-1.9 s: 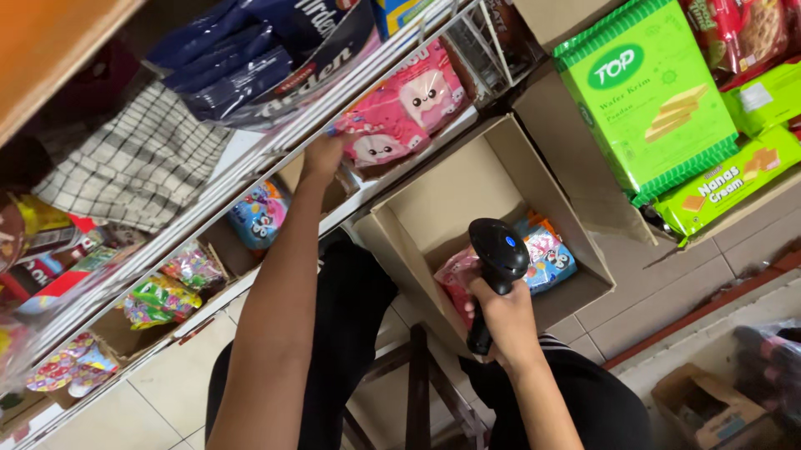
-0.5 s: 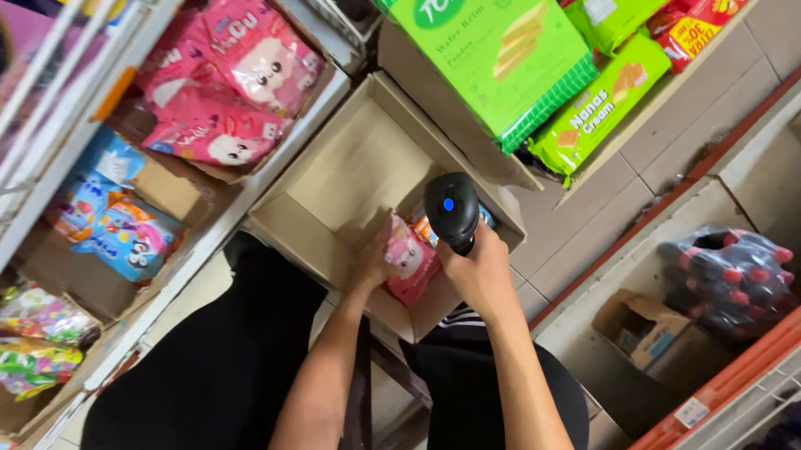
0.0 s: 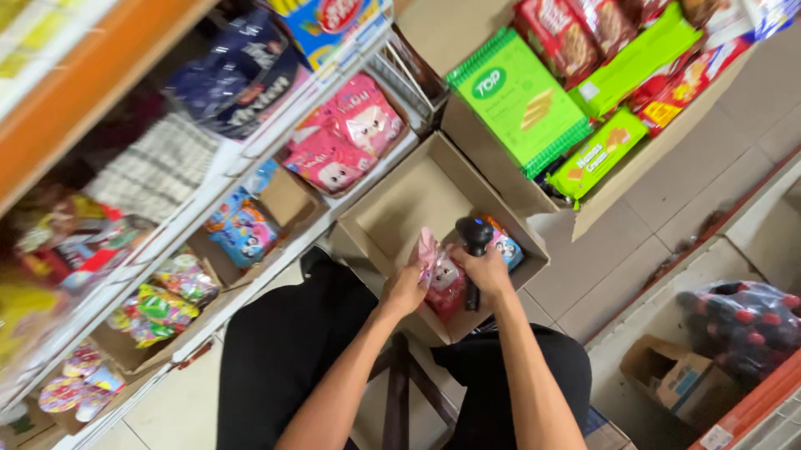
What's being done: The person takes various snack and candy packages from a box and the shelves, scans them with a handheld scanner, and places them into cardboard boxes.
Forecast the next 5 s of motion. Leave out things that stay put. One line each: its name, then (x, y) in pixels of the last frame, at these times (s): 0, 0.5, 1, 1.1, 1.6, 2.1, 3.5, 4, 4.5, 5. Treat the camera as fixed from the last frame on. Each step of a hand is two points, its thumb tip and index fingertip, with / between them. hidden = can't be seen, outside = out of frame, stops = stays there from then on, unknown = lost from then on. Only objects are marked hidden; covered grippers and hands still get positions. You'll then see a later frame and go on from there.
black handheld barcode scanner: (474, 244) (442, 318) (427, 394) (422, 416) outside outside (159, 184) (208, 367) outside outside
pink YoGu jelly bag: (427, 254) (379, 405) outside outside outside outside outside outside outside outside
checkered cloth: (153, 172) (153, 172) (153, 172) (153, 172) (153, 172) (153, 172) hidden (124, 341) outside outside
left hand: (420, 283)/(426, 266) (395, 365)/(402, 353) outside outside (260, 376)/(252, 333) (259, 386)/(255, 336) (161, 435)/(172, 376) (164, 447)/(165, 389) outside/(219, 414) (177, 434)/(219, 395)
right hand: (453, 253)/(461, 251) (413, 320)/(426, 317) (370, 397)/(369, 358) (358, 425)/(352, 381) outside outside (172, 191)/(167, 166) (191, 383)/(193, 358) outside outside

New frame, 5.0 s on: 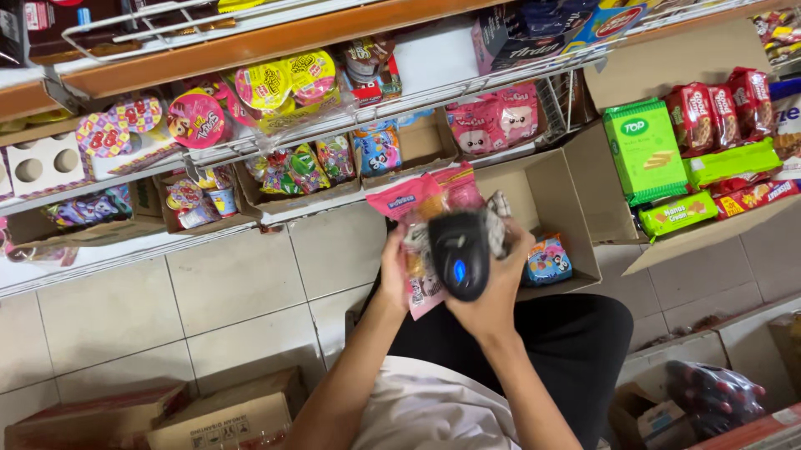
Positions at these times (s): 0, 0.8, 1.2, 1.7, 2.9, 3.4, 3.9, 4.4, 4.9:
black handheld barcode scanner: (459, 254) (471, 208) (457, 264) (463, 278) (516, 267) (483, 244) (507, 240) (472, 302) (480, 83)
pink YoGu jelly bag: (423, 225) (421, 251) (422, 230) (430, 229) (453, 226) (442, 272) (445, 276) (418, 239) (353, 210)
checkered cloth: (491, 228) (434, 211) (427, 251) (429, 261) (458, 280) (450, 244) (463, 261) (423, 320) (446, 70)
left hand: (401, 227)/(430, 219) (412, 226)/(436, 218) (397, 220)/(437, 221) (402, 222)/(437, 223) (431, 235)/(456, 222) (430, 235)/(461, 231) (430, 236)/(460, 233) (386, 220)/(417, 210) (315, 191)/(349, 182)
right hand: (445, 284)/(464, 237) (452, 236)/(464, 219) (442, 289)/(454, 258) (443, 301)/(465, 264) (505, 304)/(499, 260) (470, 275)/(481, 241) (486, 272)/(504, 238) (465, 335)/(465, 304) (476, 72)/(461, 73)

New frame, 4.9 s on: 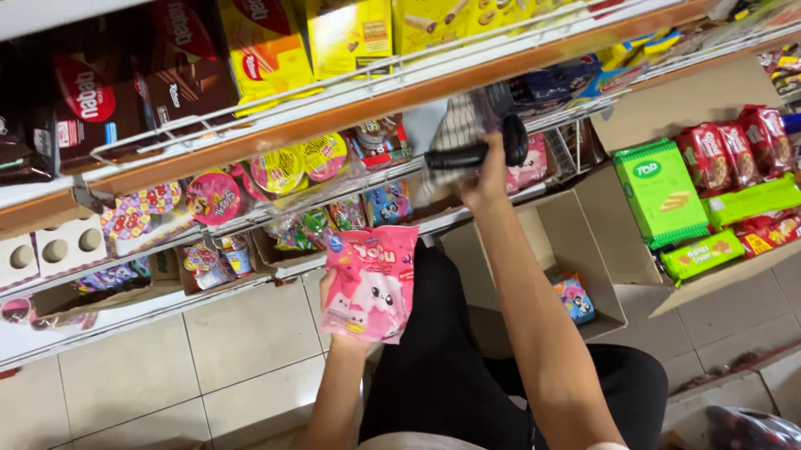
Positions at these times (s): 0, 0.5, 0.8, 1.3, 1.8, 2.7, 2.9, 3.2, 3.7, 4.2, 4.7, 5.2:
black handheld barcode scanner: (491, 148) (505, 157) (486, 264) (522, 314) (562, 372) (593, 361) (589, 364) (563, 378) (562, 400) (592, 336) (611, 293) (625, 263)
pink YoGu jelly bag: (369, 283) (388, 251) (439, 271) (501, 320) (503, 287) (534, 296) (533, 301) (523, 288) (521, 289) (595, 351) (566, 313) (541, 170)
checkered cloth: (456, 135) (430, 144) stops
left hand: (331, 265)/(364, 255) (358, 237)/(382, 226) (441, 262)/(422, 226) (486, 331)/(480, 295) (498, 285)/(484, 259) (518, 302)/(510, 282) (510, 297)/(509, 281) (507, 288)/(499, 268) (513, 290)/(503, 269) (598, 414)/(593, 376) (563, 306)/(554, 285) (539, 181)/(528, 165)
right hand: (486, 138)/(471, 137) (491, 149)/(486, 140) (467, 261)/(460, 262) (520, 299)/(503, 289) (537, 396)/(541, 397) (539, 354)/(562, 354) (534, 358)/(557, 358) (538, 393)/(549, 390) (557, 422)/(572, 402) (574, 340)/(553, 326) (563, 306)/(547, 288) (623, 251)/(611, 262)

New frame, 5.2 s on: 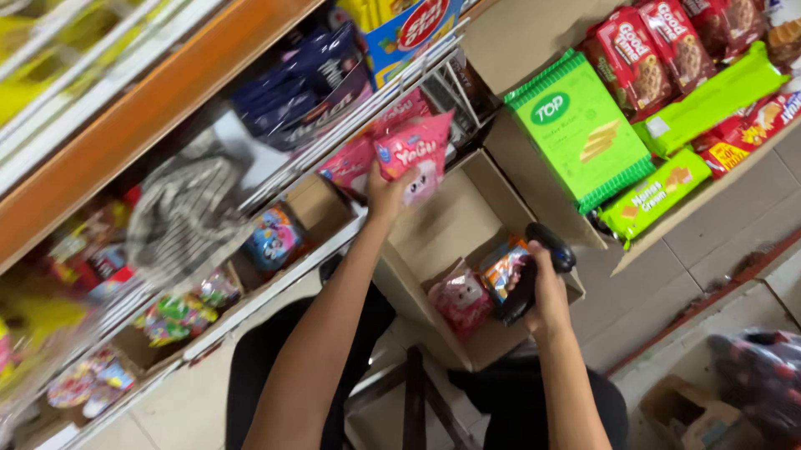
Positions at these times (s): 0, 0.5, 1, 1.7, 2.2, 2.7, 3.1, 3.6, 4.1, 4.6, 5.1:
black handheld barcode scanner: (541, 260) (561, 243) (551, 256) (532, 260) (489, 300) outside outside outside outside outside outside
pink YoGu jelly bag: (412, 156) (410, 126) stops
pink YoGu jelly bag: (459, 297) (459, 297) (465, 293) (468, 298) (451, 309) outside outside outside outside outside outside
left hand: (417, 168)/(399, 150) (411, 141)/(372, 118) (442, 295)/(438, 290) (453, 301)/(453, 295) (427, 349)/(436, 324) (336, 411)/(391, 406) (265, 439)/(254, 387) outside/(243, 395) outside/(244, 406) outside/(205, 438) outside
right hand: (534, 246)/(524, 261) (557, 231)/(545, 241) (538, 276)/(542, 268) (520, 277)/(532, 290) (455, 300)/(464, 304) (421, 447)/(434, 407) outside outside outside outside outside

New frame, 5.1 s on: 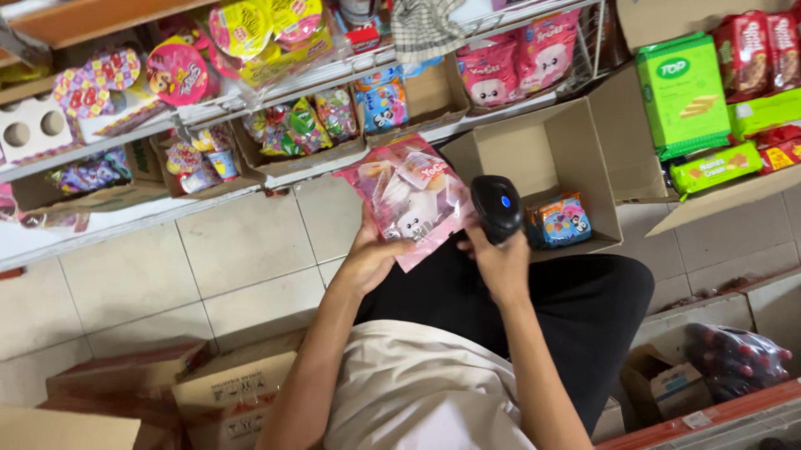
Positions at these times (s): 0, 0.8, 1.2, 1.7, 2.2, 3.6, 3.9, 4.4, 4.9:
black handheld barcode scanner: (497, 207) (462, 274) (459, 203) (465, 231) (452, 288) (589, 164) (596, 177) (543, 117) (517, 97)
pink YoGu jelly bag: (411, 200) (418, 197) (406, 194) (412, 194) (422, 195) (540, 163) (529, 70) (521, 66) (497, 73)
left hand: (410, 248)/(385, 186) (414, 254)/(386, 189) (414, 257)/(399, 197) (414, 257)/(397, 203) (418, 258)/(406, 204) (524, 136)/(510, 117) (518, 78)/(520, 49) (499, 65)/(510, 48) (469, 72)/(476, 57)
right hand: (468, 223)/(470, 221) (450, 300)/(465, 269) (428, 229)/(458, 199) (443, 256)/(461, 240) (446, 315)/(459, 295) (570, 162)/(547, 168) (588, 161)/(580, 175) (539, 108)/(534, 109) (511, 89)/(506, 90)

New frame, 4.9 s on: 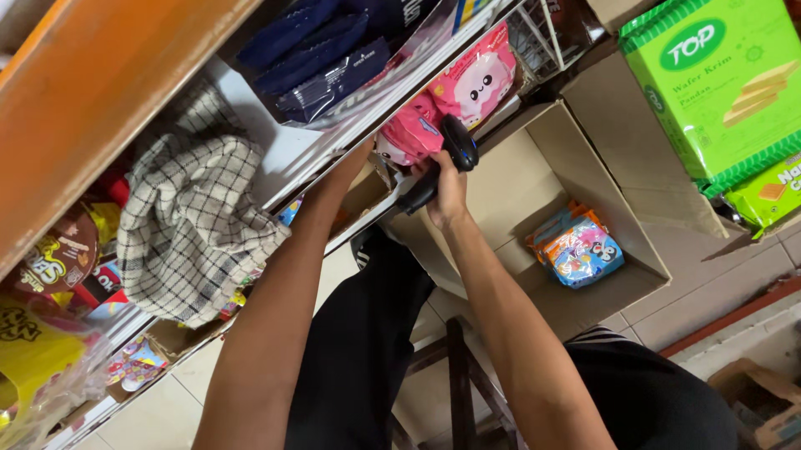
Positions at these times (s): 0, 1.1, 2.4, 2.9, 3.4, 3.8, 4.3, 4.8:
black handheld barcode scanner: (448, 156) (666, 247) (675, 263) (529, 413) outside outside outside outside
blue and orange snack packet: (577, 247) (577, 247) (585, 279) outside outside outside outside outside
left hand: (371, 144)/(373, 119) (500, 232)/(508, 214) (555, 301)/(539, 284) outside outside outside outside/(258, 395) outside/(273, 422)
right hand: (435, 151)/(431, 150) (649, 271)/(660, 256) (649, 256)/(644, 258) (502, 432)/(470, 415) outside outside outside outside

